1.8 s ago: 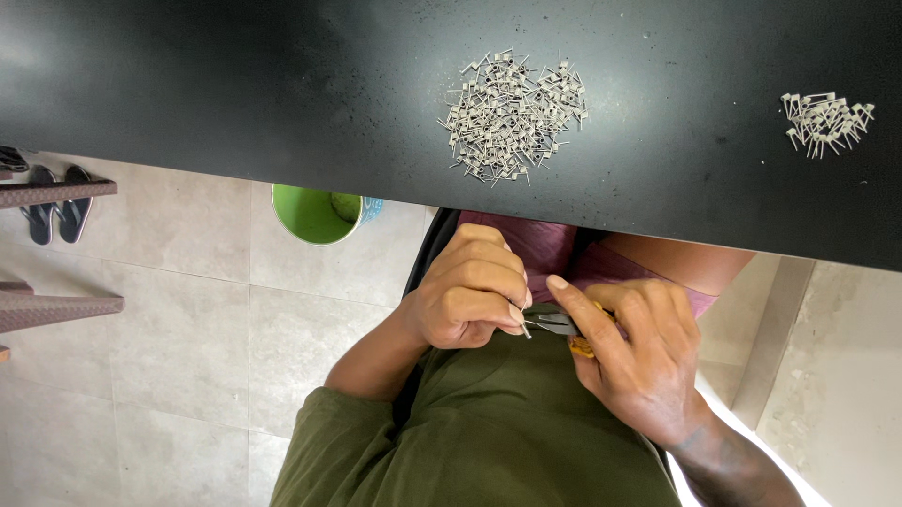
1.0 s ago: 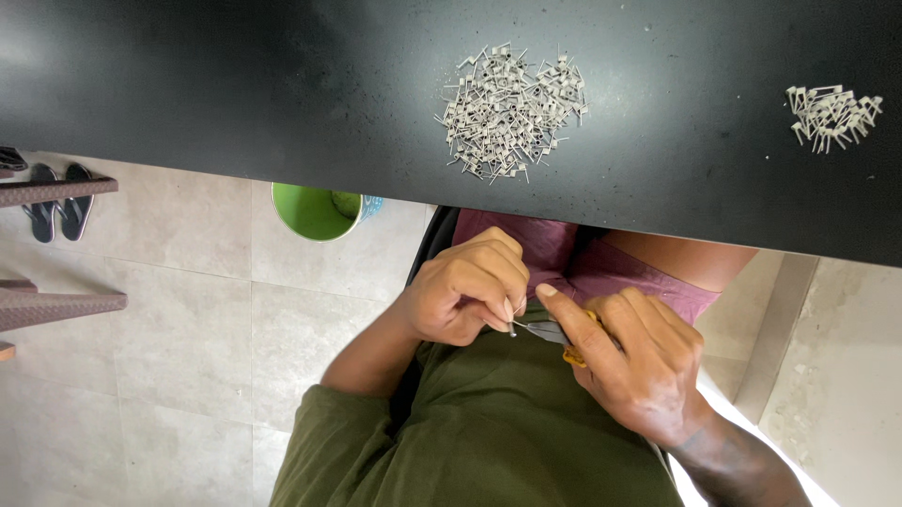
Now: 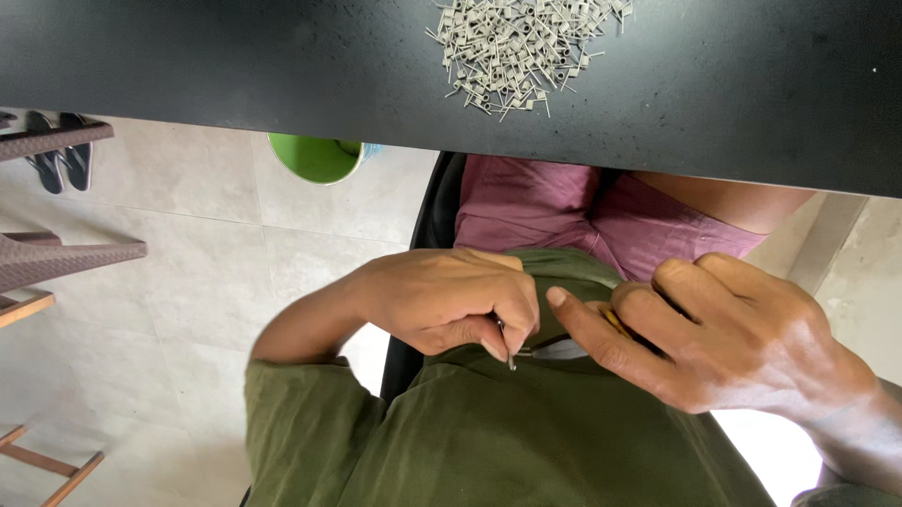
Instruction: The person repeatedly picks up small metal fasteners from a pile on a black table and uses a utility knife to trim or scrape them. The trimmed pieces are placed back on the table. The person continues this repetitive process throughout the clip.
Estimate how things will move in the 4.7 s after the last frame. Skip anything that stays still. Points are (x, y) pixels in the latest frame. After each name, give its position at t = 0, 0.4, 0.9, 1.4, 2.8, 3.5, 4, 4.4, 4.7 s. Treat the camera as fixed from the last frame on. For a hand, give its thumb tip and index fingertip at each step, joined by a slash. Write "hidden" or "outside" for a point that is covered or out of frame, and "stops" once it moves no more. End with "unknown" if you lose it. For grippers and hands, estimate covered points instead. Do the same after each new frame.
yellow and black pliers: (599, 332) (690, 353) (584, 294) (586, 289) (659, 293) outside outside (646, 97) (692, 107)
small yellow-handled screwdriver: (509, 356) (549, 231) (550, 245) (552, 242) (555, 252) (593, 280) (613, 295) (598, 301) (599, 294)
small two-legged metal coil: (514, 353) (533, 239) (551, 250) (553, 249) (538, 259) outside hidden hidden hidden
left hand: (518, 348)/(513, 345) (547, 226)/(527, 252) (551, 241)/(534, 256) (550, 239)/(534, 254) (550, 250)/(530, 261) (742, 86)/(728, 117) (644, 309)/(626, 319) (624, 317)/(615, 319) (623, 313)/(614, 312)
right hand: (607, 282)/(557, 289) (651, 337)/(637, 309) (558, 301)/(556, 268) (559, 293)/(558, 264) (623, 295)/(614, 252) outside outside (637, 43)/(620, 49) (655, 61)/(674, 67)

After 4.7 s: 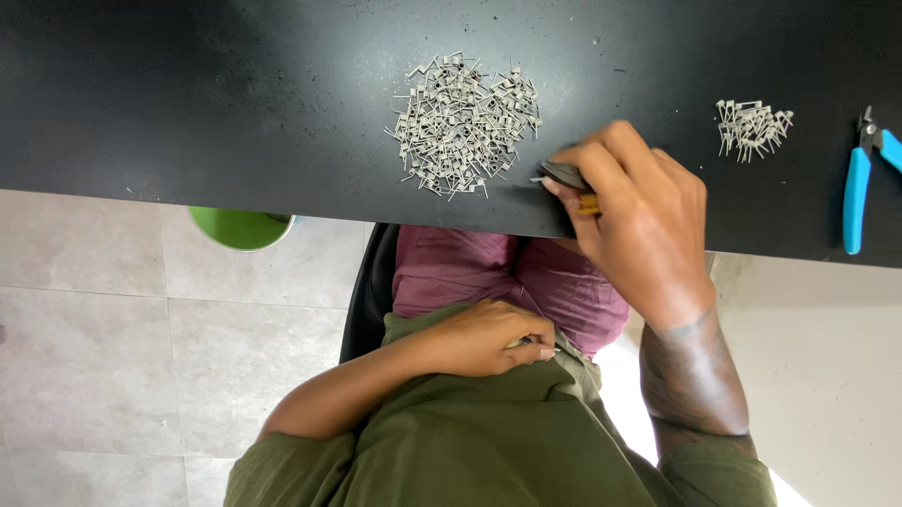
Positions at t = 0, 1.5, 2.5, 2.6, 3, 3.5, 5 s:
yellow and black pliers: (582, 196) (574, 321) (554, 319) (556, 321) (565, 323) (564, 330) (667, 361)
small yellow-handled screwdriver: (527, 341) (497, 288) (494, 286) (489, 292) (495, 297) (490, 305) hidden
small two-legged metal coil: (537, 180) (526, 275) (524, 275) (525, 282) (533, 281) (535, 292) hidden
left hand: (548, 355)/(541, 356) (521, 295)/(527, 270) (508, 284)/(516, 274) (509, 290)/(520, 282) (516, 286)/(530, 289) (529, 292)/(523, 305) (574, 354)/(590, 372)
right hand: (553, 163)/(567, 169) (549, 315)/(553, 276) (530, 312)/(526, 294) (528, 313)/(524, 295) (533, 312)/(532, 297) (533, 321)/(530, 303) (619, 349)/(611, 324)

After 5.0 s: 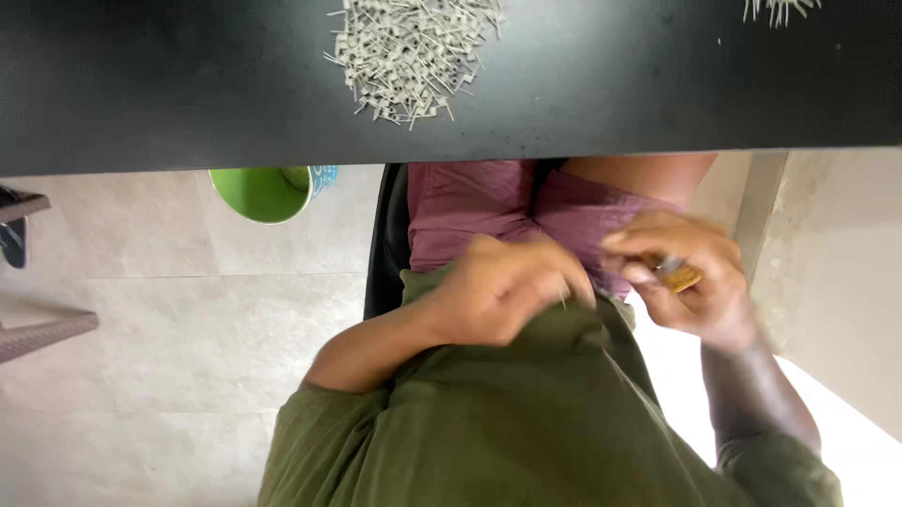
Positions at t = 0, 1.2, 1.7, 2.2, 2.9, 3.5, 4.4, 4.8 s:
yellow and black pliers: (676, 276) (594, 262) (595, 257) (598, 249) (587, 282) (535, 295) (546, 275) (542, 285)
small yellow-handled screwdriver: hidden (526, 239) (519, 255) (523, 242) (514, 264) (460, 276) (479, 283) (484, 289)
small two-legged metal coil: hidden (542, 228) (545, 229) (536, 213) (526, 262) (466, 272) (479, 285) (481, 293)
left hand: (562, 277)/(587, 297) (526, 214)/(535, 263) (536, 220)/(538, 271) (513, 228)/(531, 210) (494, 261)/(497, 249) (451, 265)/(458, 272) (469, 270)/(473, 277) (468, 275)/(474, 281)
right hand: (620, 269)/(610, 241) (564, 250)/(555, 232) (565, 249)/(554, 232) (590, 231)/(567, 222) (568, 250)/(558, 224) (570, 265)/(504, 240) (568, 244)/(515, 216) (555, 243)/(507, 228)

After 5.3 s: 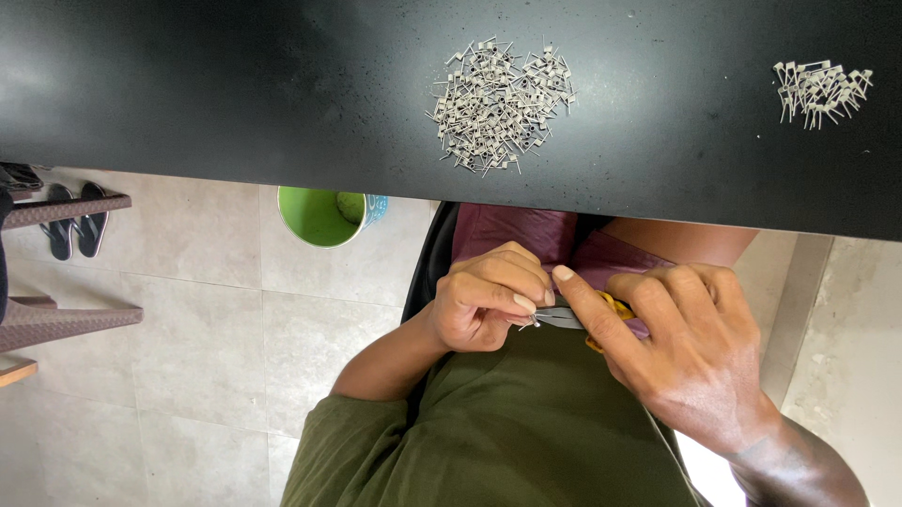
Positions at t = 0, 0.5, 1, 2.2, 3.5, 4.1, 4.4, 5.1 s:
yellow and black pliers: (586, 324) (587, 327) (590, 342) (577, 354) (562, 319) (558, 320) (560, 326) (583, 332)
small yellow-handled screwdriver: (534, 320) (533, 322) (532, 323) (500, 370) (535, 272) (527, 276) (523, 281) (529, 292)
small two-legged metal coil: (531, 323) (532, 324) (538, 327) (506, 363) (531, 279) (532, 282) (530, 287) (523, 298)
left hand: (528, 303)/(527, 310) (530, 303)/(522, 309) (536, 321)/(530, 315) (497, 357)/(502, 357) (536, 268)/(524, 280) (524, 275)/(511, 282) (521, 280)/(508, 286) (524, 296)/(515, 299)
right hand: (596, 292)/(561, 270) (592, 293)/(562, 272) (596, 316)/(567, 286) (586, 317)/(538, 321) (538, 323)/(536, 297) (535, 323)/(537, 305) (537, 326)/(535, 304) (560, 340)/(554, 305)

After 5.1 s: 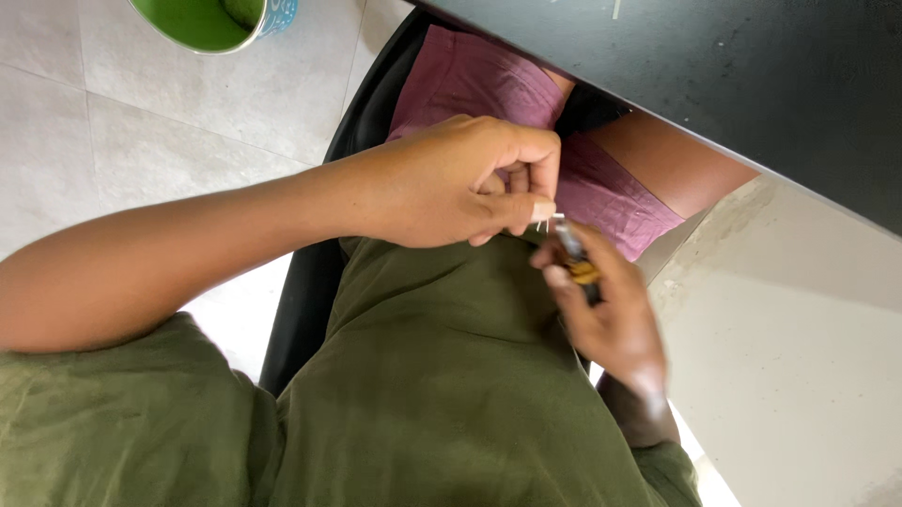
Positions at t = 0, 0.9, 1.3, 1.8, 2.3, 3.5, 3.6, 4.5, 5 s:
yellow and black pliers: (579, 268) outside outside (680, 46) (851, 138) (657, 249) (617, 243) (594, 237) (600, 239)
small yellow-handled screwdriver: (555, 215) (559, 216) (559, 216) (551, 210) (572, 225) (593, 186) (581, 186) (560, 174) (572, 182)
small two-legged metal coil: (544, 221) outside hidden hidden hidden hidden hidden hidden hidden
small two-legged metal coil: hidden hidden hidden hidden hidden (641, 178) (630, 179) (591, 171) (589, 179)
left hand: (544, 217)/(532, 220) (755, 233)/(707, 238) (577, 223)/(565, 237) (570, 223)/(553, 228) (602, 245)/(588, 243) (626, 206)/(633, 182) (611, 206)/(616, 180) (576, 188)/(588, 164) (581, 191)/(587, 181)
right hand: (550, 272)/(550, 225) (898, 243)/outside outside outside (796, 64)/(807, 70) (624, 249)/(649, 211) (586, 241)/(608, 197) (567, 228)/(568, 198) (573, 229)/(575, 200)

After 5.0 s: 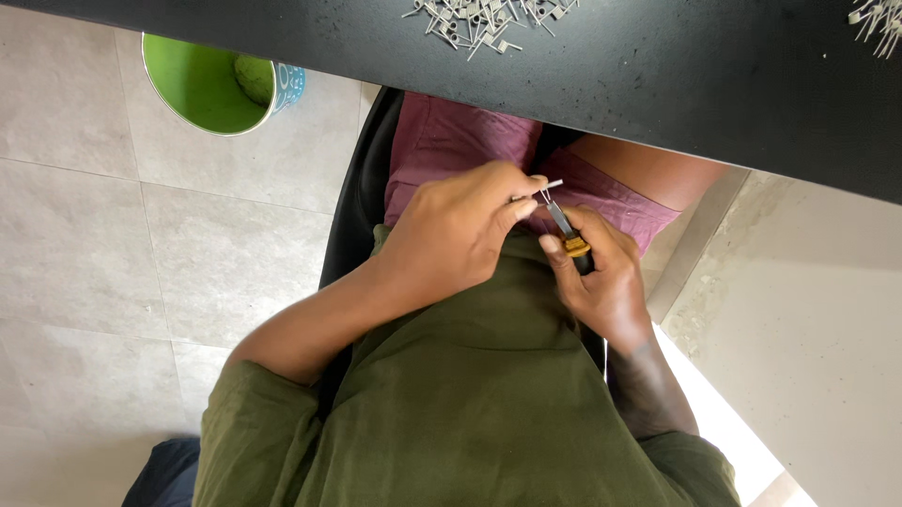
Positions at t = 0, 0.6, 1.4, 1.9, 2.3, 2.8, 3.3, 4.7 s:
yellow and black pliers: (574, 242) (581, 247) (586, 268) (643, 372) (632, 357) (636, 275) (610, 266) (625, 262)
small yellow-handled screwdriver: (521, 196) (546, 203) (505, 221) (550, 419) (549, 394) (541, 241) (546, 232) (577, 214)
small two-legged metal coil: (545, 190) (557, 199) (561, 220) (554, 418) (557, 389) (578, 297) (596, 215) (582, 213)
left hand: (529, 202)/(536, 192) (540, 205)/(547, 209) (552, 211)/(553, 226) (567, 412)/(539, 436) (567, 383)/(521, 421) (592, 215)/(611, 231) (596, 201)/(594, 231) (579, 194)/(587, 224)
right hand: (546, 237)/(546, 210) (549, 238)/(551, 220) (554, 258)/(555, 232) (631, 354)/(601, 329) (615, 319)/(590, 327) (593, 267)/(599, 232) (583, 248)/(588, 216) (601, 244)/(592, 225)

